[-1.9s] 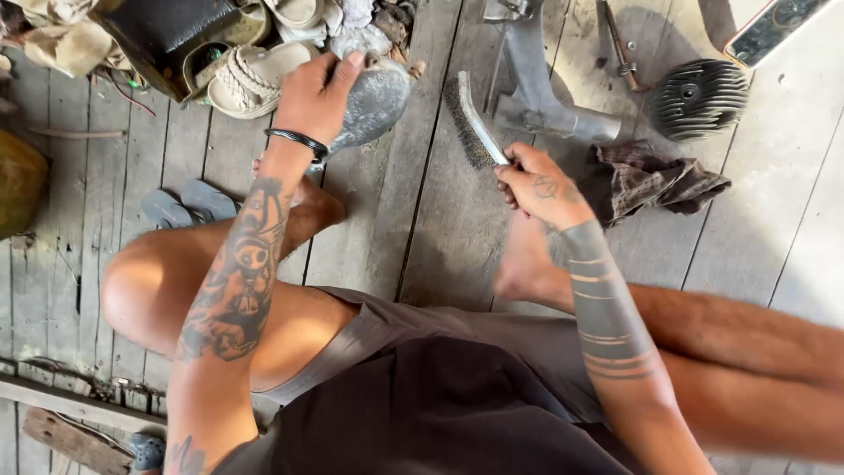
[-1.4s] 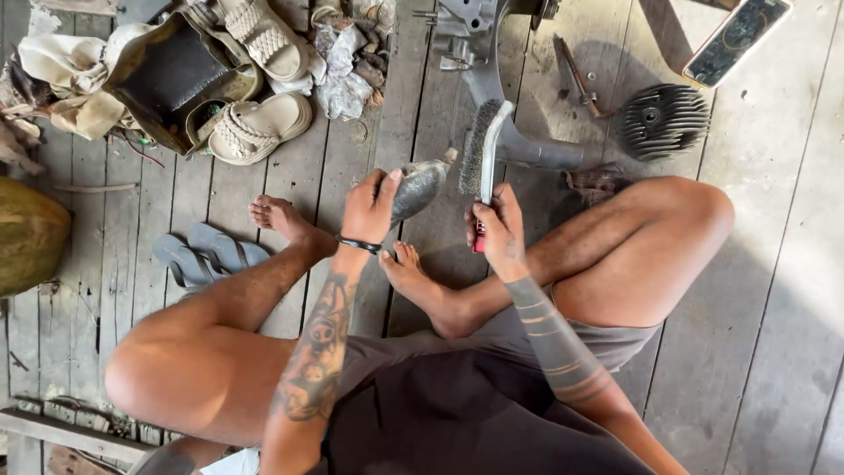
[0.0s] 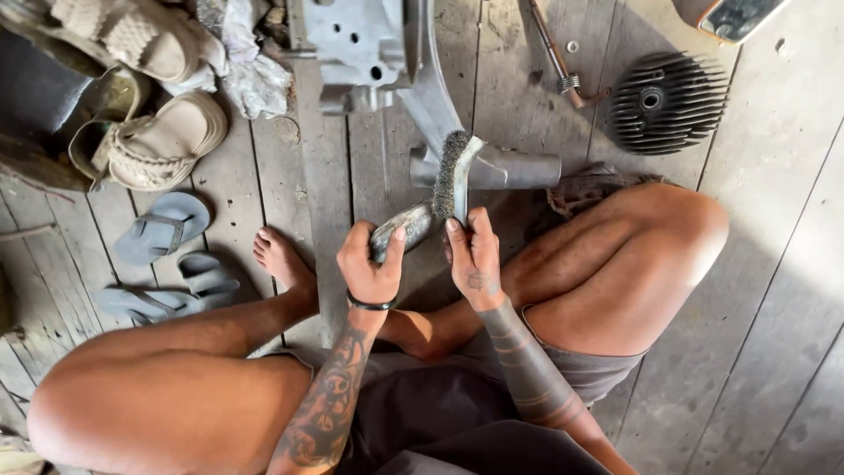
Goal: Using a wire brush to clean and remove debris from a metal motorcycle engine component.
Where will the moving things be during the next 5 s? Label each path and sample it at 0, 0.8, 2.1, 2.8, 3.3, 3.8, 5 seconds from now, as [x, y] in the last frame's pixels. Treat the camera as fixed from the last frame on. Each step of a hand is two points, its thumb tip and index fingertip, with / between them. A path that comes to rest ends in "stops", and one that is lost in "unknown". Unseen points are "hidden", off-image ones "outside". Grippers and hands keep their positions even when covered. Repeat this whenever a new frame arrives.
round metal engine cover: [404, 231] [402, 234] [410, 244] [412, 236] [406, 242] [407, 242] [421, 233]
left hand: [398, 226]/[381, 240] [394, 237]/[381, 254] [399, 243]/[393, 255] [397, 244]/[391, 257] [398, 241]/[394, 259] [396, 240]/[391, 259] [407, 238]/[395, 247]
right hand: [452, 221]/[453, 232] [451, 221]/[450, 231] [449, 223]/[460, 229] [446, 227]/[458, 232] [439, 233]/[449, 248] [446, 218]/[454, 229] [458, 221]/[473, 237]

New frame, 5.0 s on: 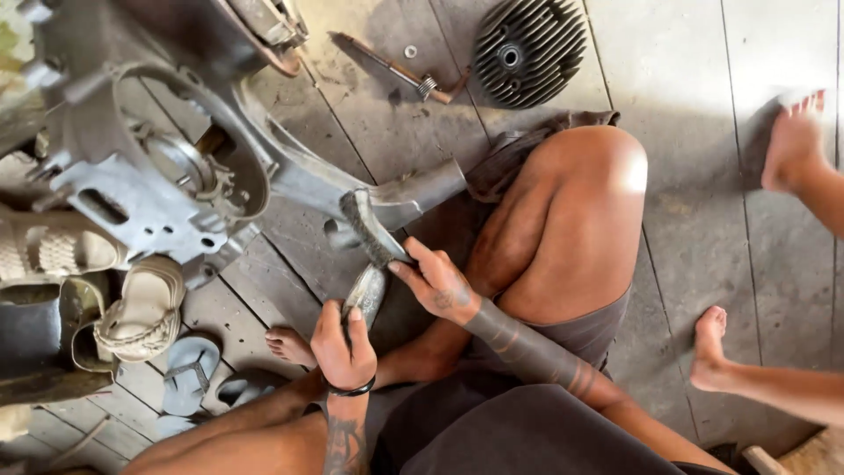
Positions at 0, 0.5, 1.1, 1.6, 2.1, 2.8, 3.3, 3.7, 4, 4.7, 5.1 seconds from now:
wire brush with red handle: [381, 240] [377, 243] [376, 257] [374, 242] [379, 225] [372, 234] [378, 226] [373, 243] stops
left hand: [351, 312]/[351, 318] [346, 308]/[352, 309] [338, 309]/[344, 308] [340, 310]/[347, 312] [340, 315]/[353, 316] [350, 318]/[352, 315] [364, 312]/[359, 310] [360, 317]/[355, 307] [368, 316]/[359, 306] [364, 321]/[359, 311] [361, 322]/[358, 314]
right hand: [393, 265]/[415, 270] [390, 267]/[412, 269] [385, 279]/[399, 278] [386, 267]/[400, 265] [396, 256]/[407, 257] [389, 262]/[402, 270] [394, 255]/[406, 259] [378, 275]/[392, 268] [390, 266]/[406, 268] stops

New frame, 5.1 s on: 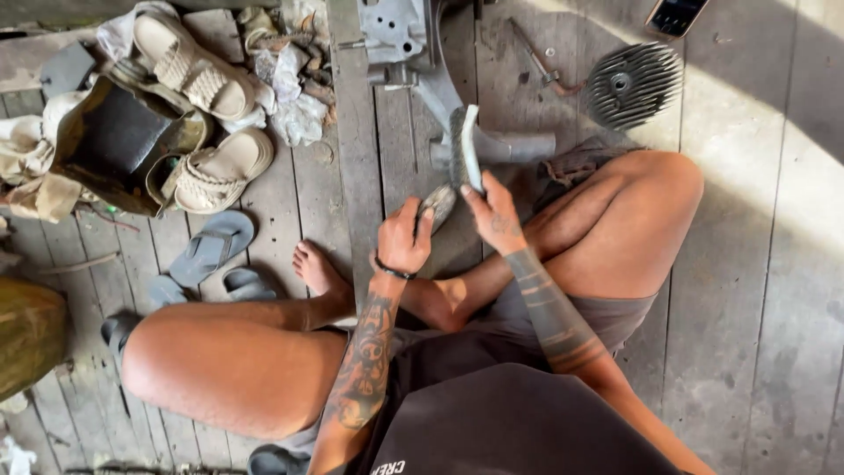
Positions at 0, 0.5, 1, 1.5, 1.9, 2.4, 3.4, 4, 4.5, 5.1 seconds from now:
wire brush with red handle: [467, 158] [463, 157] [458, 159] [447, 169] [457, 160] [453, 167] [452, 167] [522, 140] [509, 145] [504, 150]
round metal engine cover: [437, 207] [436, 206] [436, 209] [434, 208] [437, 208] [432, 209] [434, 215] [355, 247] [323, 273] [392, 252]
left hand: [429, 212]/[424, 212] [431, 211]/[423, 208] [427, 209]/[424, 210] [429, 209]/[423, 207] [433, 212]/[426, 211] [428, 211]/[423, 210] [431, 219]/[424, 219] [324, 273]/[331, 274] [286, 293]/[295, 295] [401, 229]/[385, 233]
right hand: [464, 187]/[475, 195] [461, 183]/[471, 192] [456, 191]/[469, 197] [451, 202]/[464, 207] [460, 195]/[471, 200] [454, 201]/[468, 206] [455, 199]/[466, 202] [506, 167]/[502, 168] [495, 170]/[491, 177] [491, 171]/[487, 180]

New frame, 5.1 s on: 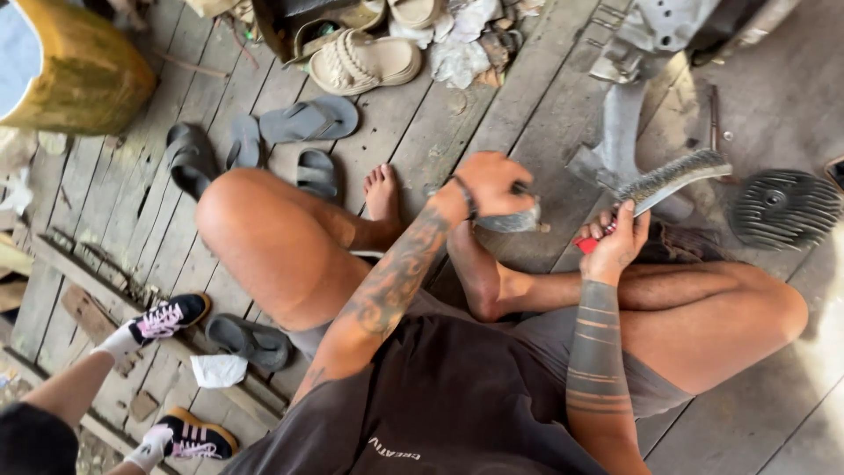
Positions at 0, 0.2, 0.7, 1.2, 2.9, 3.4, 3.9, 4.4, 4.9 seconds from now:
wire brush with red handle: [657, 189] [662, 192] [659, 191] [598, 218] [550, 204] [544, 154] [539, 188] [554, 196] [554, 181]
round metal engine cover: [508, 211] [510, 221] [515, 206] [510, 199] [500, 171] [497, 171] [496, 177] [507, 171] [509, 184]
left hand: [533, 197]/[512, 193] [554, 222]/[532, 217] [552, 189]/[545, 175] [527, 197]/[522, 160] [513, 165]/[490, 138] [512, 165]/[488, 138] [512, 163]/[487, 137] [514, 160]/[491, 135] [512, 172]/[492, 150]
right hand: [631, 200]/[620, 206] [637, 203]/[625, 208] [628, 205]/[625, 215] [590, 248]/[584, 250] [538, 231]/[547, 233] [535, 210]/[545, 203] [534, 212]/[542, 215] [553, 222]/[561, 231] [557, 206]/[556, 219]

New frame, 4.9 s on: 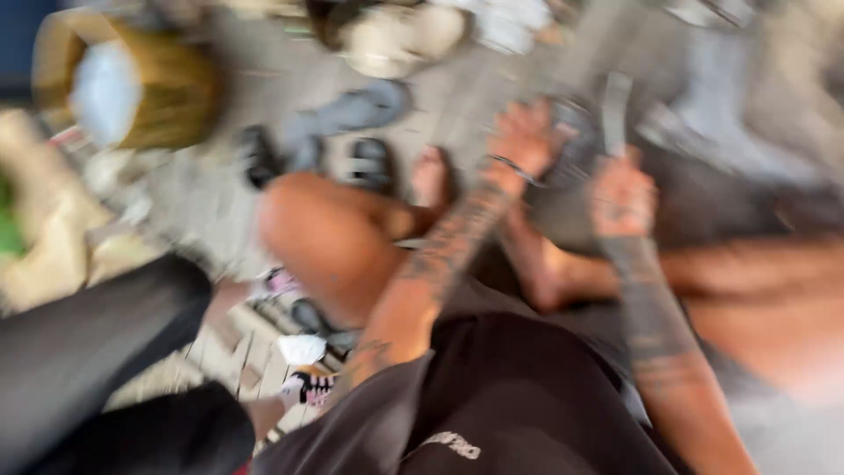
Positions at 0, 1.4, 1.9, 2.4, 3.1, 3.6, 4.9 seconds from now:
wire brush with red handle: [615, 132] [608, 129] [614, 150] [611, 116] [633, 159] [626, 165] [619, 147]
round metal engine cover: [561, 139] [550, 128] [549, 130] [552, 130] [562, 115] [561, 131] [553, 137]
left hand: [564, 125]/[541, 100] [564, 111]/[536, 80] [563, 109]/[536, 79] [564, 113]/[537, 81] [581, 127]/[551, 70] [561, 155]/[538, 117] [575, 104]/[561, 75]
right hand: [618, 162]/[617, 177] [602, 167]/[617, 163] [622, 181]/[623, 178] [601, 152]/[610, 155] [625, 192]/[636, 203] [618, 195]/[626, 196] [622, 187]/[633, 171]

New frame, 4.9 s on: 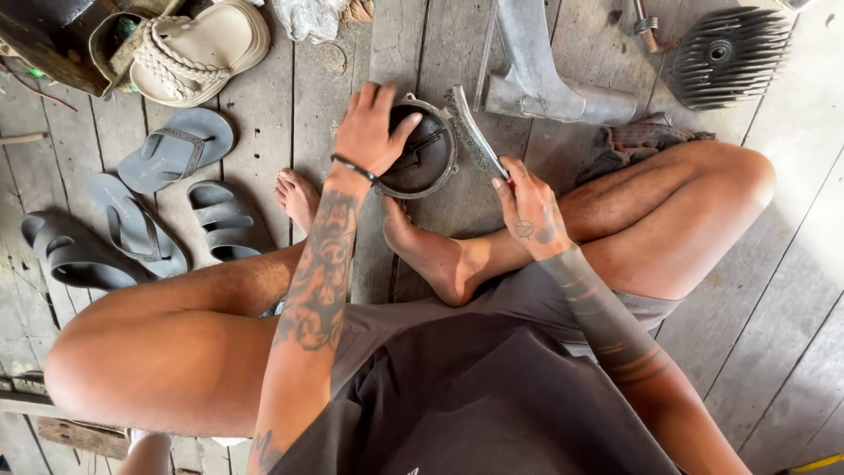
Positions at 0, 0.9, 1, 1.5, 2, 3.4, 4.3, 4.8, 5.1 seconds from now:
wire brush with red handle: [477, 141] [445, 84] [466, 118] [447, 104] [466, 121] [498, 152] [465, 134] [453, 90] [458, 98]
left hand: [421, 113]/[396, 84] [417, 107]/[406, 94] [419, 107]/[406, 94] [417, 107]/[405, 98] [414, 100]/[401, 91] [403, 111]/[380, 102] [400, 106]/[390, 91] [400, 105]/[393, 102] [396, 106]/[392, 102]
right hand: [495, 179]/[499, 159] [474, 146]/[465, 107] [499, 156]/[485, 117] [484, 157]/[472, 117] [514, 167]/[485, 128] [522, 186]/[513, 153] [482, 184]/[479, 142] [473, 158]/[469, 116] [473, 164]/[471, 120]

